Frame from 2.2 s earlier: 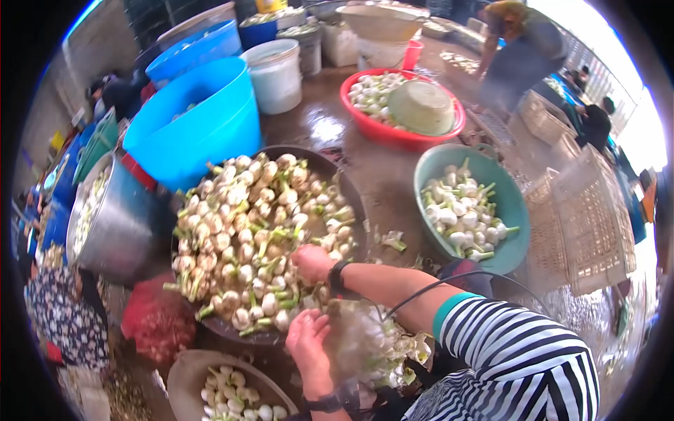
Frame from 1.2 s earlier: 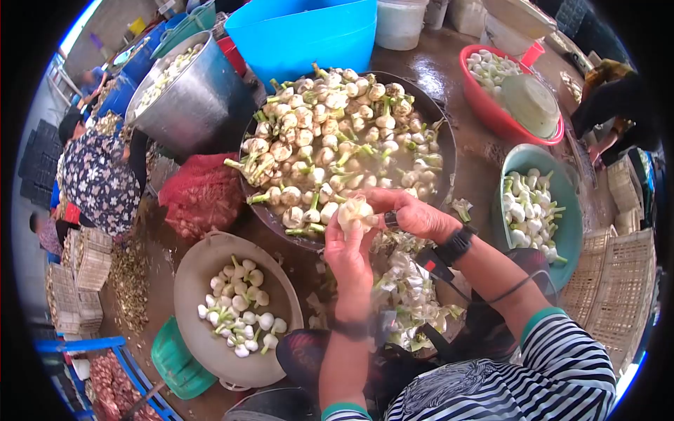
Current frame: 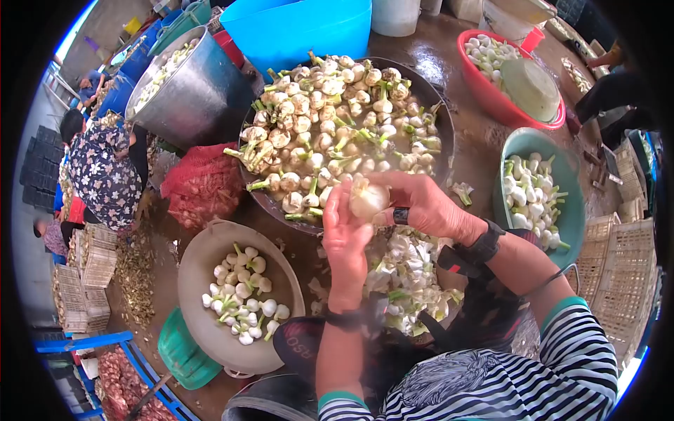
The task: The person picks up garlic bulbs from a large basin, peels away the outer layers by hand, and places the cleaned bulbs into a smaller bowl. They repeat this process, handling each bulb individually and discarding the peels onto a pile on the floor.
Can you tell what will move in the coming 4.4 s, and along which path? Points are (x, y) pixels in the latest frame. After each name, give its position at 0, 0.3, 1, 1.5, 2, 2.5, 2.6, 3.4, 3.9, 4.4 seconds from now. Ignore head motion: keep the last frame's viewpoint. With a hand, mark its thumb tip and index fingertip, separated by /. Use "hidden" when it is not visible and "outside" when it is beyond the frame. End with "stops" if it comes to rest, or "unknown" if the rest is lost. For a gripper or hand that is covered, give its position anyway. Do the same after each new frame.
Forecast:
garlic bulb with short stem: (368, 200) (356, 204) (363, 207) (373, 219) (374, 222) (370, 218) (374, 221) (378, 223) (378, 230) (373, 206)
left hand: (363, 217)/(339, 184) (361, 218)/(342, 193) (367, 221)/(346, 195) (368, 229)/(362, 198) (367, 236)/(359, 196) (384, 228)/(357, 197) (387, 233)/(365, 200) (384, 227)/(369, 198) (387, 239)/(351, 188) (369, 218)/(356, 194)
right hand: (383, 218)/(371, 183) (392, 209)/(370, 188) (399, 194)/(392, 189) (390, 215)/(383, 207) (418, 208)/(404, 208) (395, 218)/(377, 202) (400, 222)/(382, 210) (404, 219)/(382, 209) (415, 190)/(402, 181) (395, 220)/(367, 186)

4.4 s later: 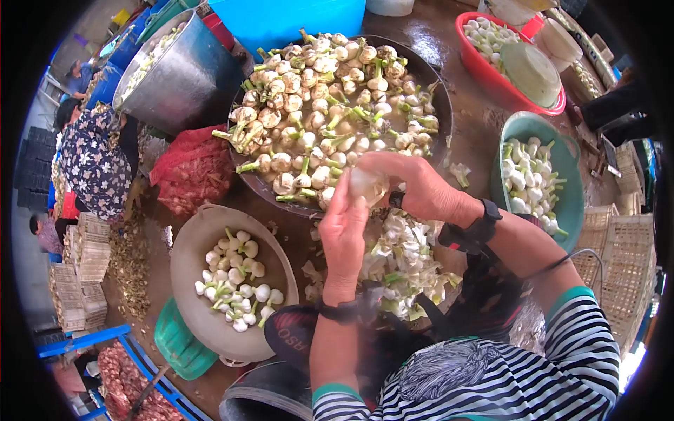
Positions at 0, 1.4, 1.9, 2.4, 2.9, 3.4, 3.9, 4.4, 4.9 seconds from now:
garlic bulb with short stem: (368, 184) (371, 185) (332, 190) (205, 251) hidden hidden hidden hidden hidden
garlic bulb with green stem: hidden hidden hidden hidden (367, 128) (355, 186) (368, 204) (380, 200) (356, 216)
left hand: (363, 198)/(349, 173) (357, 198)/(353, 178) (342, 207)/(318, 180) (215, 263)/(229, 231) (349, 180)/(328, 172) (373, 194)/(344, 174) (347, 208)/(360, 190) (359, 192)/(374, 179) (354, 198)/(349, 179)
right hand: (391, 200)/(361, 163) (388, 184)/(371, 162) (367, 186)/(357, 179) (375, 144)/(362, 132) (368, 108)/(362, 113) (353, 173)/(350, 160) (400, 191)/(376, 180) (390, 198)/(389, 189) (423, 155)/(413, 154)

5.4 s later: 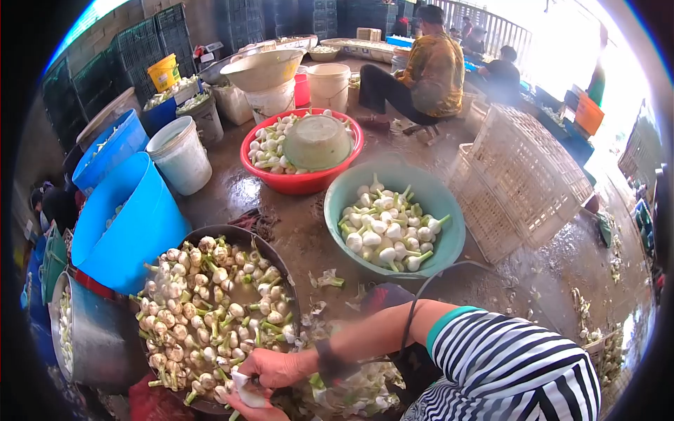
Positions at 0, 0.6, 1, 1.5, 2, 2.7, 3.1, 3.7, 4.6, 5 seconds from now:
garlic bulb with green stem: (252, 392) (245, 405) (264, 394) (269, 387) (275, 388) (276, 398) (277, 404) (281, 399) (274, 395) (267, 404)
garlic bulb with green stem: hidden hidden hidden (255, 296) (251, 379) (262, 379) (256, 386) (264, 382) (249, 384) (242, 395)
left hand: (228, 393)/(242, 376) (228, 404)/(241, 391) (252, 391)/(251, 383) (251, 377)/(246, 369) (260, 375)/(240, 375) (270, 370)/(247, 373) (279, 392)/(253, 381) (266, 387)/(258, 379) (238, 394)/(234, 375) (230, 404)/(232, 384)
right hand: (260, 384)/(250, 385) (293, 367)/(286, 369) (278, 310)/(274, 309) (261, 295)/(262, 292) (235, 364)/(244, 361) (270, 362)/(267, 367) (269, 368)/(262, 368) (274, 367)/(274, 375) (256, 366)/(249, 367) (276, 354)/(268, 354)

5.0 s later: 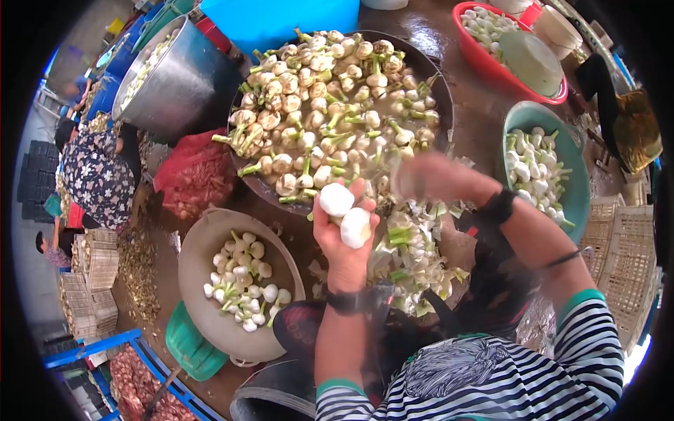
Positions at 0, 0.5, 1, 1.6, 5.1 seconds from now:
garlic bulb with green stem: (355, 227) (318, 238) (305, 245) (211, 280) hidden
garlic bulb with green stem: (336, 199) (294, 218) (281, 225) (188, 280) hidden
left hand: (312, 200)/(336, 180) (280, 220)/(295, 204) (261, 232)/(278, 214) (176, 286)/(186, 274) (385, 128)/(375, 115)
right hand: (421, 184)/(409, 178) (422, 146)/(418, 142) (396, 162)/(395, 156) (404, 129)/(403, 126) (460, 162)/(466, 159)

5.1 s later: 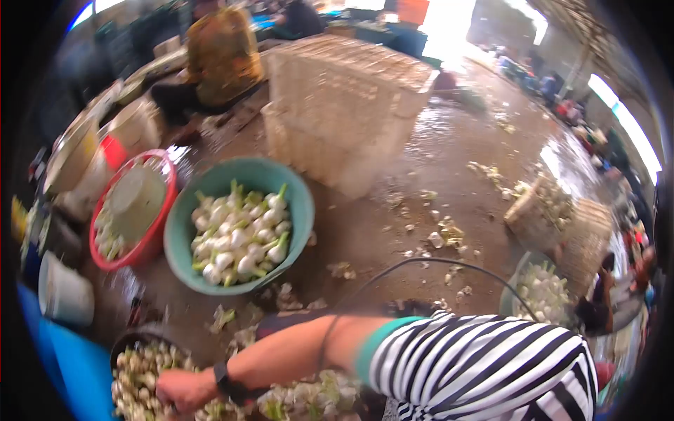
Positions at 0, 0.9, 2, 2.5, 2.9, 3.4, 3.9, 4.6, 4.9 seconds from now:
left hand: (178, 414)/(170, 414) outside outside outside outside outside outside unknown
right hand: (182, 409)/(180, 402) (241, 407)/(242, 411) outside (314, 405)/(315, 410) (268, 413)/(263, 410) outside outside outside outside

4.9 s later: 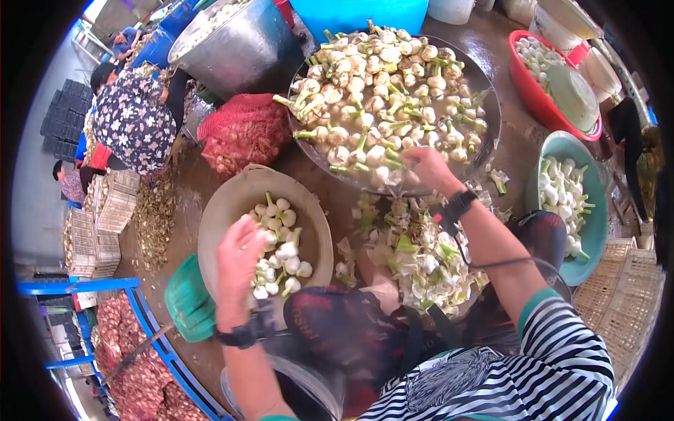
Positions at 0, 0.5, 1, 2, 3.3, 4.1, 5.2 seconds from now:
garlic bulb with thick green stem: hidden hidden (375, 206) (397, 214) (366, 217) (544, 167) hidden
left hand: (266, 238)/(253, 222) (398, 212)/(392, 198) (399, 220)/(365, 191) (394, 210)/(386, 196) (351, 203)/(369, 195) (393, 216)/(399, 208) (374, 186)/(378, 180)
right hand: (412, 172)/(402, 165) (398, 166)/(398, 163) (411, 185)/(401, 178) (419, 214)/(411, 203) (459, 209)/(451, 207) (537, 176)/(539, 166) (355, 163)/(340, 155)

